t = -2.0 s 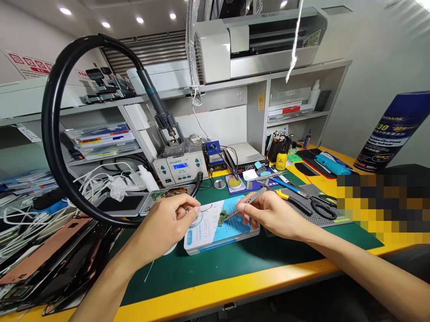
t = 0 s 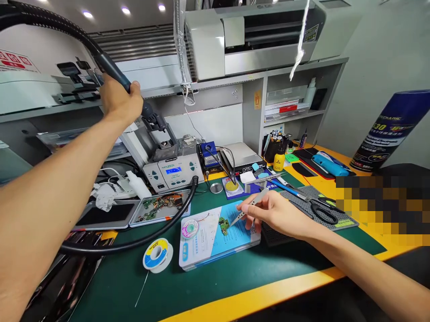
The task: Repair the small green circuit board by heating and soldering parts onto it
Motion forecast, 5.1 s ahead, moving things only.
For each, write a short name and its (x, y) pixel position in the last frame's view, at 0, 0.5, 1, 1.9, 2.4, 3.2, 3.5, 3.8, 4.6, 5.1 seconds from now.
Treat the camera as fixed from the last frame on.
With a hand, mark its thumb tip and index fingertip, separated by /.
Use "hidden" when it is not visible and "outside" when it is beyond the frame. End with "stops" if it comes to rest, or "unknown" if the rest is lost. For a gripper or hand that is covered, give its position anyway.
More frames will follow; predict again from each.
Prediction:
grey hot air gun with black hose: hidden hidden (115, 132) (170, 190) (169, 191) (172, 192) (175, 190) (179, 188) (183, 188) (185, 190)
metal tweezers: (249, 207) (249, 211) (248, 212) (249, 208) (246, 213) stops
right hand: (237, 210)/(247, 225) (238, 215)/(250, 235) (237, 216)/(248, 233) (238, 209)/(250, 224) (236, 216)/(245, 230) (236, 218)/(240, 226) (236, 220)/(237, 222) stops

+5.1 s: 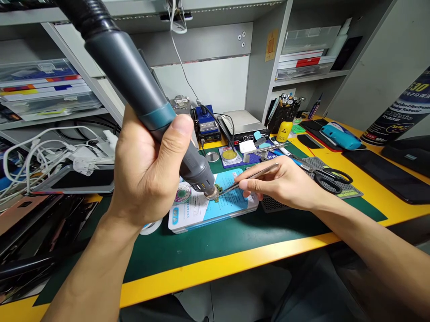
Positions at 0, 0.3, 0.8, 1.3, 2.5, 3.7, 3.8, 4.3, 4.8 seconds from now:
grey hot air gun with black hose: (158, 116) (156, 115) (155, 115) (157, 116) (156, 116) (154, 112) (158, 113) (162, 114) (166, 112)
left hand: (201, 123)/(181, 127) (201, 119)/(181, 125) (194, 119)/(182, 121) (195, 120)/(183, 124) (200, 118)/(183, 123) (188, 115)/(177, 120) (189, 116)/(178, 122) (191, 116)/(187, 119) (198, 116)/(197, 122)

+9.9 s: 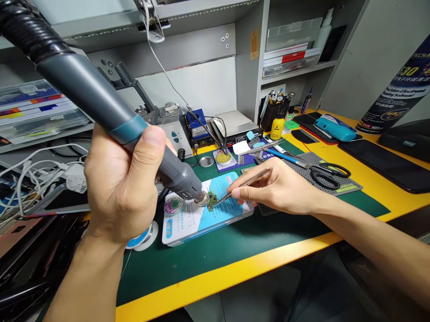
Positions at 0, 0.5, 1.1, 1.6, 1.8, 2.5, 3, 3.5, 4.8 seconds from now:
grey hot air gun with black hose: (130, 130) (129, 130) (127, 129) (130, 130) (131, 130) (135, 132) (143, 132) (140, 130) (126, 131)
metal tweezers: (242, 187) (241, 187) (242, 185) (243, 182) (244, 183) (244, 180) (247, 178) (247, 178) (242, 186)
left hand: (167, 128)/(175, 135) (167, 131)/(177, 143) (164, 128)/(167, 142) (161, 131)/(171, 143) (161, 132)/(170, 143) (169, 133)/(173, 125) (179, 135)/(183, 132) (179, 137)/(182, 125) (160, 133)/(169, 125)
right hand: (228, 194)/(227, 197) (228, 193)/(227, 197) (228, 191)/(228, 195) (229, 188)/(230, 193) (230, 188)/(230, 191) (232, 186)/(230, 189) (234, 185)/(232, 190) (234, 184)/(232, 189) (229, 193)/(227, 198)

